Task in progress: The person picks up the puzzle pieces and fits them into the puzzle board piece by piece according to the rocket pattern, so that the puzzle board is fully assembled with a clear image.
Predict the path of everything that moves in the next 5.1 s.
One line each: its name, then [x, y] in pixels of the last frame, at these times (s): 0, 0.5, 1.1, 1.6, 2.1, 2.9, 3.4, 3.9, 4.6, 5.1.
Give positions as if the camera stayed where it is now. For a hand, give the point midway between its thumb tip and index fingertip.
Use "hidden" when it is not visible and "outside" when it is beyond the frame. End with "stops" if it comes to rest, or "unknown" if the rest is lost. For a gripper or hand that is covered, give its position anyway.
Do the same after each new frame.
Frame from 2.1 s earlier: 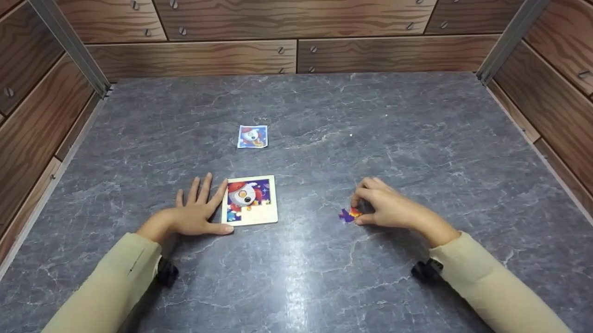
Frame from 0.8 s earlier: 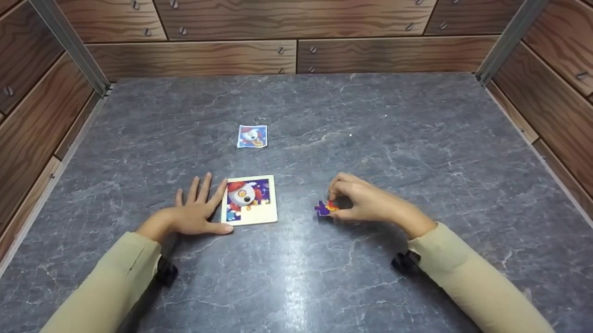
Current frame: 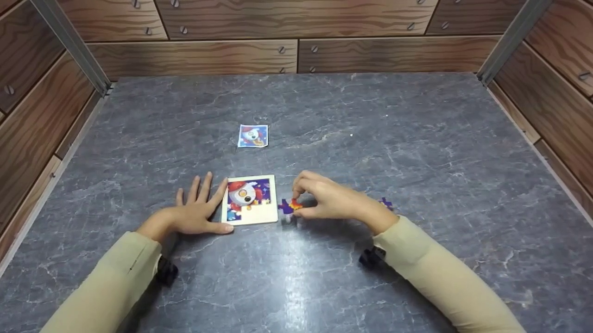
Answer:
purple and red-orange puzzle piece: [290, 206] [268, 205] [253, 210] stops
right hand: [305, 211] [284, 212] [270, 215] [268, 215] [267, 216] [264, 209] [284, 204] [312, 197] [357, 194] [383, 197]

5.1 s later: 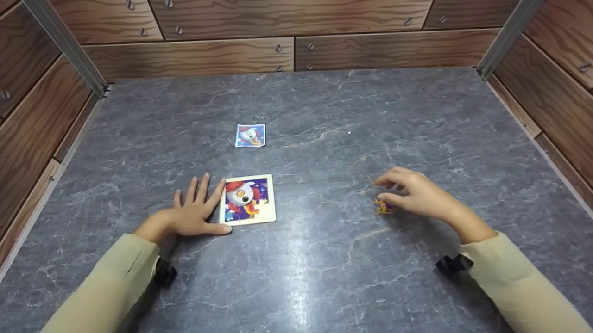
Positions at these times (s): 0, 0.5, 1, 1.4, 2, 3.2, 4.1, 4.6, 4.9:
purple and yellow puzzle piece: [383, 204] [383, 204] [384, 204] [385, 204] [383, 204] [344, 195] [305, 198] [283, 199] [273, 203]
right hand: [382, 195] [393, 202] [394, 210] [392, 210] [394, 210] [357, 203] [319, 205] [299, 207] [290, 211]

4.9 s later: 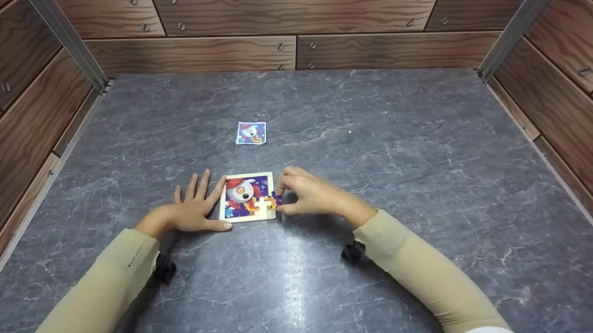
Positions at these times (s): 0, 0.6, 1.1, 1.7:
purple and yellow puzzle piece: [273, 201] [264, 205] stops
right hand: [290, 208] [280, 211] [279, 212] [271, 210]

